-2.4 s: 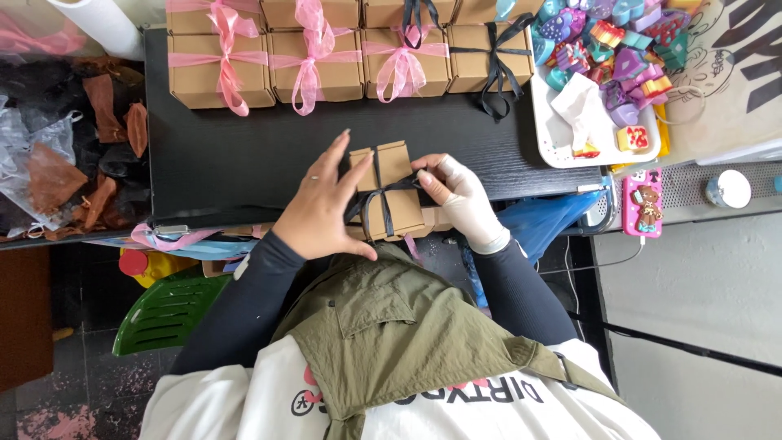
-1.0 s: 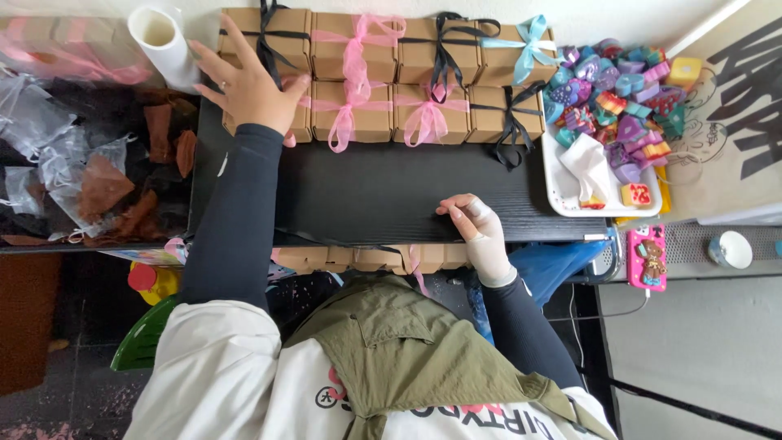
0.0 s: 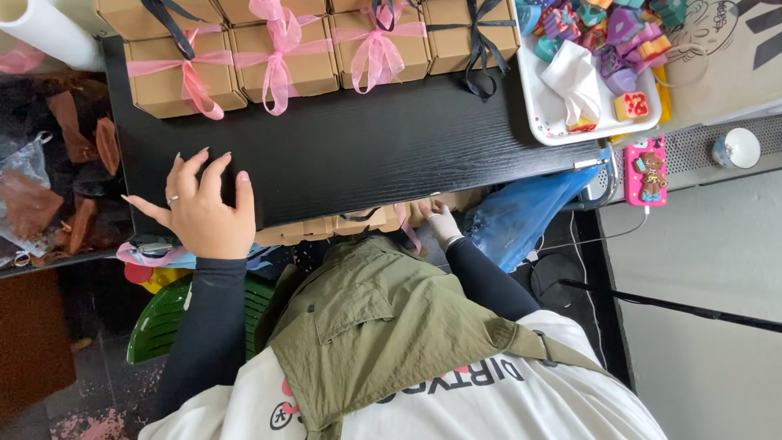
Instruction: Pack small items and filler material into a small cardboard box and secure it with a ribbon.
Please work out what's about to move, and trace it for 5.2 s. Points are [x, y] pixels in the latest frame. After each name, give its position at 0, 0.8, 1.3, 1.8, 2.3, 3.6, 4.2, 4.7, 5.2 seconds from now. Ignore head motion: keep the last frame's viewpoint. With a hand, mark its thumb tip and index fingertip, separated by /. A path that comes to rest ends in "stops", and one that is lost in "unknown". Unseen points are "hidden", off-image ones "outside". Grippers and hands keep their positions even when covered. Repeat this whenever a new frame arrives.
open cardboard box: [455, 199] [461, 213] [455, 232] [444, 222] [336, 137] [346, 139] stops
clump of shredded paper filler: hidden hidden hidden hidden hidden [456, 245] [448, 233] [449, 224] [465, 221]
left hand: [239, 179]/[231, 168] [231, 181]/[223, 170] [342, 232]/[334, 228] [408, 255]/[419, 205] [304, 154]/[293, 120] [445, 245]/[443, 230] [443, 234]/[444, 213] [437, 233]/[432, 220] [443, 233]/[431, 226]
right hand: [422, 205]/[435, 201] [487, 219]/[473, 209] [498, 238]/[465, 212] [534, 244]/[483, 242] [530, 207]/[548, 209] [454, 222]/[446, 217] [456, 230]/[449, 215] [457, 236]/[454, 209] [465, 216]/[466, 214]

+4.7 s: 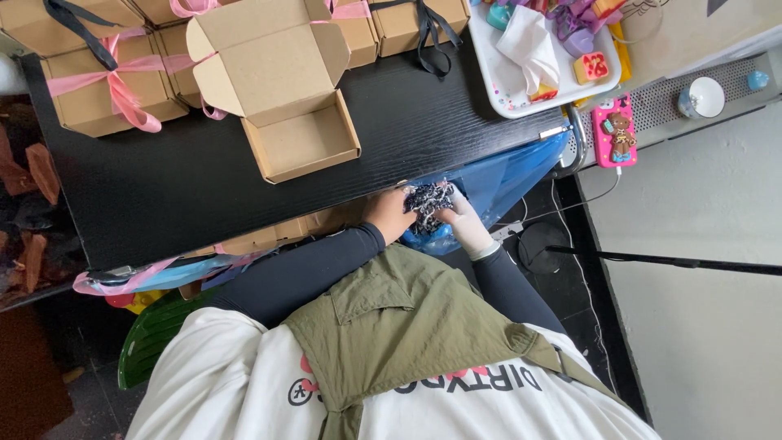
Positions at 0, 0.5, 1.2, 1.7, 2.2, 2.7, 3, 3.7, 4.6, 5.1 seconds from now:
clump of shredded paper filler: [429, 202] [445, 196] [473, 187] [443, 208] [472, 201] [500, 188] [508, 184] [502, 204] [385, 199] hidden
left hand: [417, 212]/[411, 199] [424, 211]/[411, 206] [431, 227]/[424, 182] [426, 218]/[427, 205] [432, 215]/[429, 218] [438, 216]/[425, 217] [441, 215]/[424, 217] [437, 212]/[432, 183] [365, 155]/[390, 164] [374, 177]/[389, 142]
right hand: [438, 213]/[432, 185] [445, 191]/[446, 189] [502, 172]/[483, 169] [451, 214]/[432, 197] [475, 208]/[477, 187] [486, 195]/[510, 180] [496, 189]/[499, 186] [493, 192]/[475, 196] [377, 198]/[362, 163] [344, 232]/[322, 185]

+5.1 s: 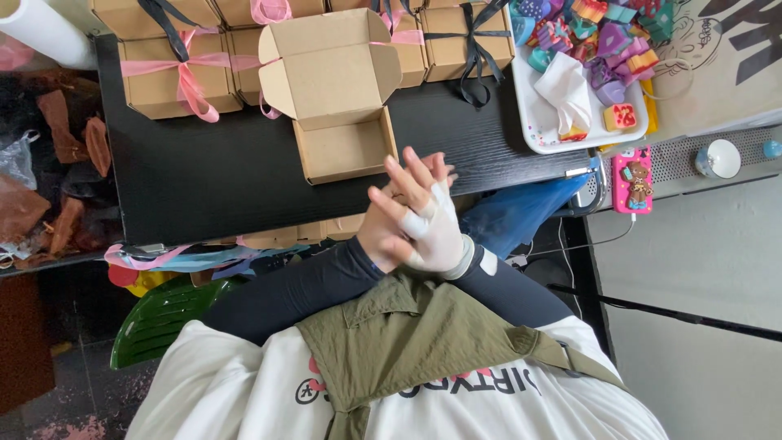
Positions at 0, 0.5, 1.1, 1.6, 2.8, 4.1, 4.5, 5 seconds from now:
open cardboard box: [343, 132] [343, 132] [343, 132] [343, 132] [363, 138] stops
clump of shredded paper filler: hidden hidden hidden [373, 169] [357, 162] [359, 162] stops
left hand: [421, 191]/[437, 161] [341, 143]/[392, 113] [318, 142]/[365, 100] [375, 173]/[377, 143] [369, 212]/[346, 192] [363, 202]/[339, 183] [365, 201]/[353, 167] [363, 202]/[344, 176]
right hand: [382, 239]/[373, 193] [355, 274]/[345, 216] [354, 273]/[336, 241] [388, 161]/[406, 90] [367, 216]/[366, 179] [363, 230]/[369, 186] [384, 210]/[387, 164] [385, 213]/[391, 180]

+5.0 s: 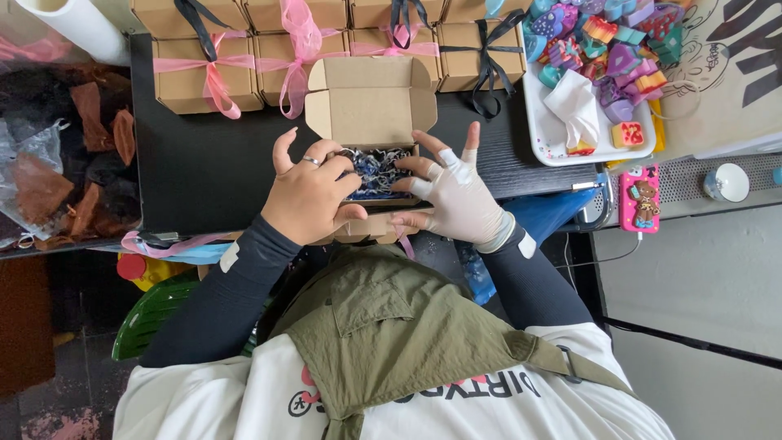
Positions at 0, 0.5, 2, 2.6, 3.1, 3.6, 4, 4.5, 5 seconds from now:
pink and teal star-shaped soap: hidden hidden hidden hidden hidden [473, 189] [434, 225] [393, 212] [409, 212]
white tissue: [573, 108] [573, 108] [573, 108] [573, 108] [573, 108] [573, 108] [573, 108] [567, 114] [484, 179]
left hand: [374, 211]/[355, 185] [369, 206]/[354, 181] [363, 215]/[356, 183] [360, 211]/[351, 179] [358, 209]/[349, 178] [415, 234]/[408, 162] [427, 252]/[441, 202] [361, 220]/[408, 192] [412, 249]/[411, 189]
right hand: [395, 223]/[401, 190] [399, 217]/[419, 190] [561, 66]/[593, 73] [560, 79]/[586, 87] [565, 83]/[581, 80] [489, 210]/[500, 189] [458, 247]/[460, 216] [568, 127]/[580, 117] [494, 208]/[509, 194]

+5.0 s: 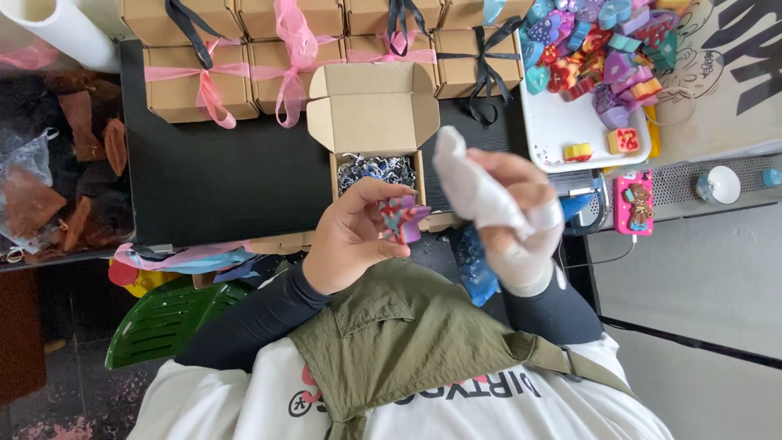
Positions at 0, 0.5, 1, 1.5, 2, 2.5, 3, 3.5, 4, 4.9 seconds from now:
pink and teal star-shaped soap: [402, 218] [389, 218] [405, 231] [394, 238] [401, 210] [398, 200] [387, 209] [392, 216] [385, 210] [400, 210]
white tissue: [474, 186] [402, 237] [457, 195] [428, 237] [428, 220] [407, 237] [401, 231] [428, 215] [436, 231] [412, 230]
left hand: [405, 254]/[403, 195] [399, 252]/[385, 205] [403, 264]/[397, 215] [398, 267]/[399, 210] [391, 232]/[371, 190] [407, 239]/[383, 169] [399, 239]/[396, 191] [404, 242]/[391, 180] [384, 231]/[382, 167] [376, 220]/[386, 170]
right hand: [485, 213]/[500, 199] [410, 235]/[441, 221] [473, 197]/[485, 148] [415, 222]/[402, 218] [432, 208]/[425, 197] [419, 226]/[426, 217] [412, 222]/[442, 216] [451, 205]/[466, 165] [449, 227]/[471, 209] [412, 235]/[416, 190]

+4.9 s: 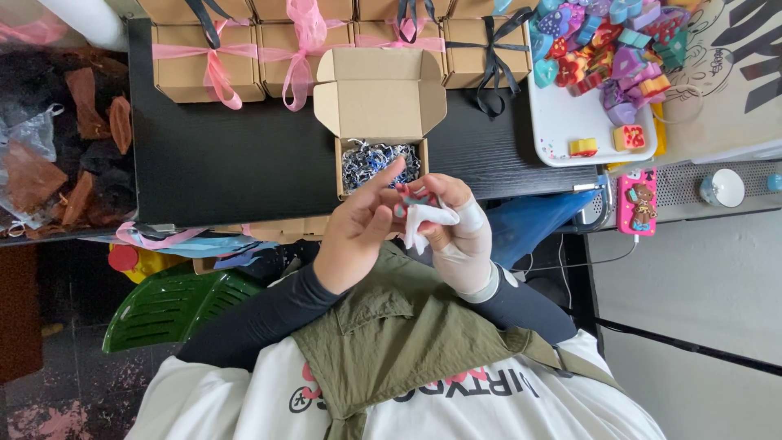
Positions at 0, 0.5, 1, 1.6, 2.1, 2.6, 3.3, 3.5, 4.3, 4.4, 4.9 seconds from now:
pink and teal star-shaped soap: [409, 203] [408, 200] [369, 190] [295, 166] stops
white tissue: [425, 222] [430, 223] [508, 172] hidden hidden [613, 142] [450, 235] [452, 208] [415, 249] [408, 266] [420, 225]
lavender heart-shaped soap: [622, 114] [622, 114] [622, 114] [622, 114] [625, 114] [628, 115] [397, 239] [409, 252] [389, 232] [378, 222] [413, 253]
left hand: [385, 212]/[396, 162] [396, 221]/[396, 174] [377, 219]/[364, 163] [301, 184]/[279, 144] [304, 184]/[269, 133] [298, 178]/[240, 136] [396, 251]/[411, 203] [402, 260]/[417, 206] [405, 257]/[393, 198] [390, 242]/[382, 187] [418, 272]/[421, 226]
right hand: [421, 229]/[427, 183] [423, 224]/[442, 192] [527, 157]/[505, 159] [624, 121]/[655, 130] [612, 106]/[660, 120] [596, 120]/[625, 115] [422, 259]/[450, 207] [450, 222]/[473, 184] [415, 240]/[418, 238] [399, 258]/[400, 249] [436, 248]/[389, 220]

